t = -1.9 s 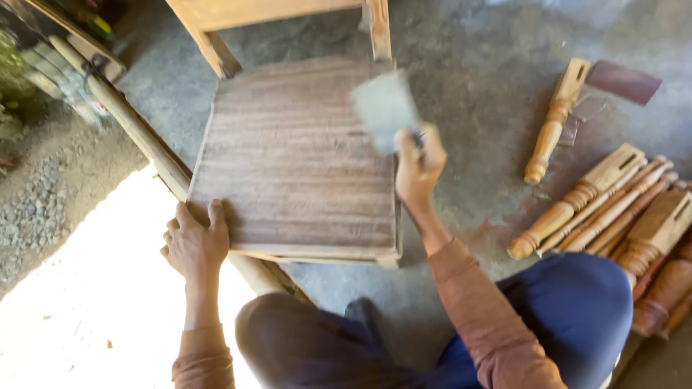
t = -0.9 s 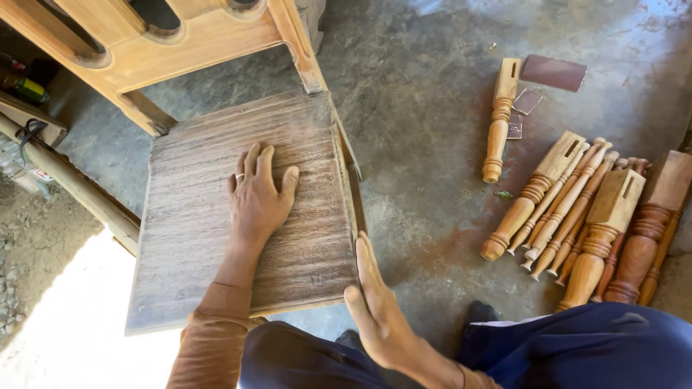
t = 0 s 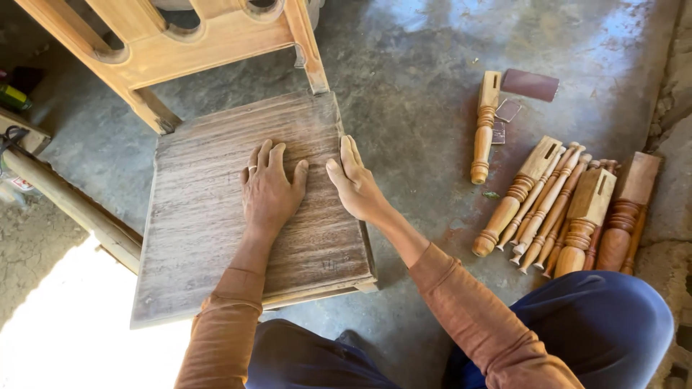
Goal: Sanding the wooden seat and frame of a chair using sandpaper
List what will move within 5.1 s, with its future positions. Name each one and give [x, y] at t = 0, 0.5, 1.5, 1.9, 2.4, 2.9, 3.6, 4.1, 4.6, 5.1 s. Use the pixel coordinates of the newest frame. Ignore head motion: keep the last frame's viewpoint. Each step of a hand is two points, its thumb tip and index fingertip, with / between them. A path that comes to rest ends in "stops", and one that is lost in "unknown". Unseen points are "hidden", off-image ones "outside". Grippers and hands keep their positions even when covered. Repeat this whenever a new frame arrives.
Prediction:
grey folded sandpaper: [343, 155] [347, 178] [360, 199] [358, 199] [357, 199] [358, 202] [359, 202] [360, 202] [358, 203] [343, 223]
right hand: [331, 166]/[344, 139] [331, 186]/[345, 155] [349, 211]/[358, 176] [346, 212]/[355, 176] [342, 217]/[355, 177] [335, 222]/[353, 174] [335, 222]/[357, 176] [336, 225]/[356, 178] [338, 220]/[355, 179] [326, 233]/[330, 189]

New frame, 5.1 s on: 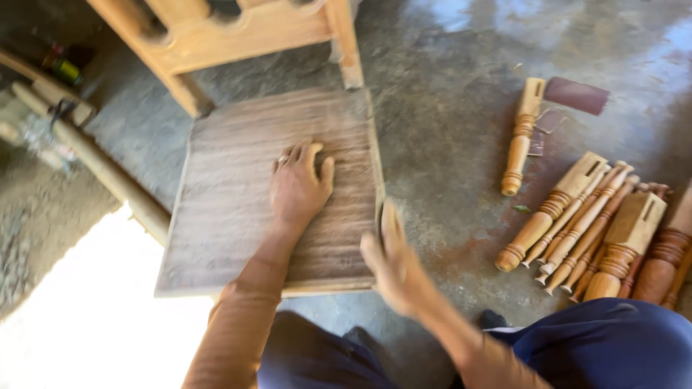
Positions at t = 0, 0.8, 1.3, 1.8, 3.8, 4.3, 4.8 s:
grey folded sandpaper: [379, 220] [357, 165] [376, 188] [384, 154] [403, 106] [419, 120] [373, 114]
left hand: [329, 161]/[319, 147] [327, 169]/[319, 155] [338, 171]/[332, 160] [375, 237]/[364, 206] unknown
right hand: [362, 230]/[368, 184] [349, 180]/[367, 147] [368, 202]/[382, 174] [385, 164]/[391, 144] [412, 120]/[392, 106] [435, 136]/[405, 122] [371, 125]/[368, 102]

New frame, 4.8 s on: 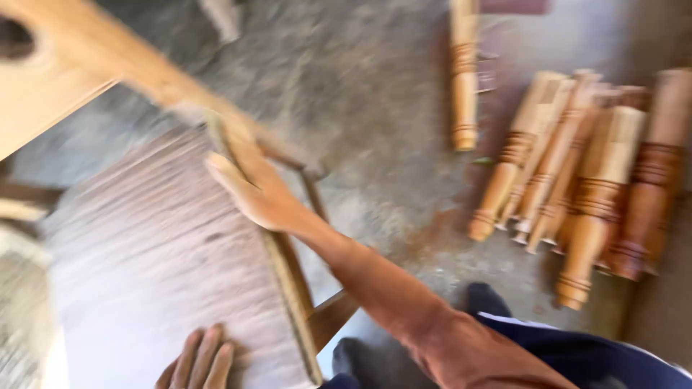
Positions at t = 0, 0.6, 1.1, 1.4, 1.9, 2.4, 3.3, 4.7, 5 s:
grey folded sandpaper: [220, 138] [205, 224] [257, 333] [252, 362] [211, 277] [188, 201] [198, 277] [248, 283] [236, 304]
left hand: [236, 358]/[229, 346] outside/[212, 366] outside/[213, 365] outside/[209, 367] [251, 374]/[202, 356] [255, 370]/[195, 351] [253, 374]/[196, 356] outside/[210, 316] [261, 349]/[229, 277]
right hand: [215, 164]/[212, 118] [211, 256]/[207, 200] [264, 385]/[258, 300] outside/[256, 328] [222, 309]/[210, 249] [191, 227]/[187, 172] [208, 317]/[199, 244] [260, 293]/[270, 258] [241, 313]/[234, 285]

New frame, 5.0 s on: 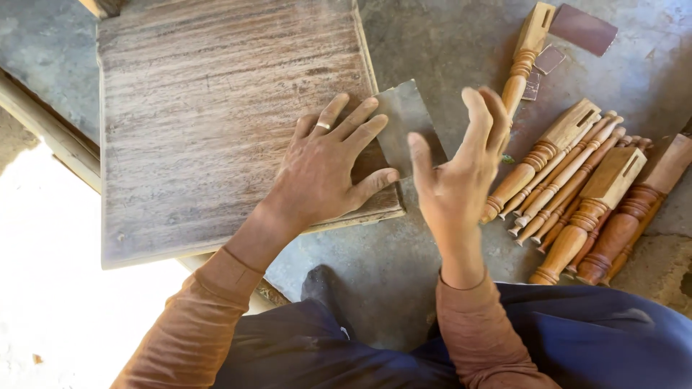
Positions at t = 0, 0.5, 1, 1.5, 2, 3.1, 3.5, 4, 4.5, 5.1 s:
grey folded sandpaper: [407, 128] [396, 124] [398, 120] [396, 130] [395, 116] [373, 36] [369, 29] [388, 54] [376, 22] [373, 32]
left hand: [397, 178]/[379, 117] [393, 169]/[384, 111] [379, 169]/[363, 126] [334, 232]/[334, 166] [334, 227]/[337, 168] [332, 237]/[337, 168] stops
right hand: [413, 134]/[464, 91] [400, 113]/[383, 94] [400, 104]/[383, 93] [392, 127]/[377, 104] [393, 109]/[377, 88] [372, 17]/[351, 16] [372, 24]/[363, 22] [373, 19]/[363, 17] [373, 16]/outside [376, 33]/[374, 15]

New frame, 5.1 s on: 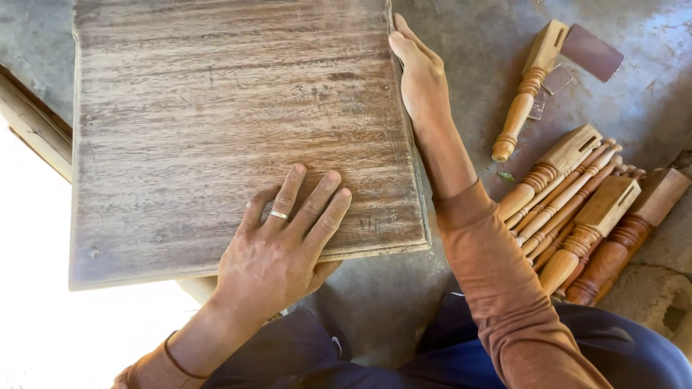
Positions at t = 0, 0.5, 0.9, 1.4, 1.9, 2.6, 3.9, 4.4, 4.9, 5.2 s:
grey folded sandpaper: [393, 38] [388, 28] [385, 27] [390, 29] [393, 37] [397, 38] [427, 231] [417, 186] [419, 223] [405, 105]
left hand: [332, 261]/[343, 190] [331, 261]/[341, 191] [331, 260]/[341, 190] [334, 260]/[342, 191] [332, 259]/[344, 189] [338, 260]/[349, 190] [334, 223]/[349, 180] [333, 223]/[346, 184] [334, 228]/[342, 180] [335, 230]/[349, 187]
right hand: [398, 41]/[394, 18] [392, 15]/[380, 1] [387, 15]/[372, 6] [391, 36]/[388, 5] [396, 52]/[391, 23] [401, 56]/[392, 24] [424, 203]/[416, 162] [416, 182]/[415, 144] [423, 212]/[413, 171] [408, 101]/[408, 73]

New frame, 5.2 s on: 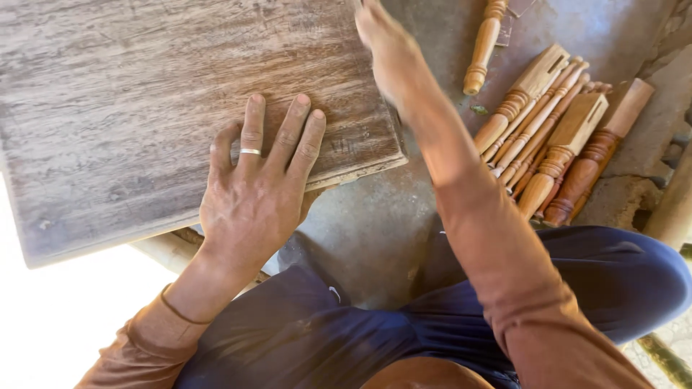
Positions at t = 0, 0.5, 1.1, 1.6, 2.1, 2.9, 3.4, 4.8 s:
grey folded sandpaper: [361, 19] [396, 120] hidden hidden [400, 57] [526, 58] [486, 46] [395, 50]
left hand: [310, 168]/[315, 114] [309, 166]/[310, 106] [301, 160]/[318, 116] [314, 168]/[331, 123] [360, 182]/[331, 115] [533, 114]/[473, 137] outside [151, 153]/[130, 117]
right hand: [362, 9]/outside [397, 119]/[384, 81] outside outside [410, 64]/[384, 42] [559, 47]/[545, 34] [508, 33]/[500, 25] [418, 30]/[371, 19]

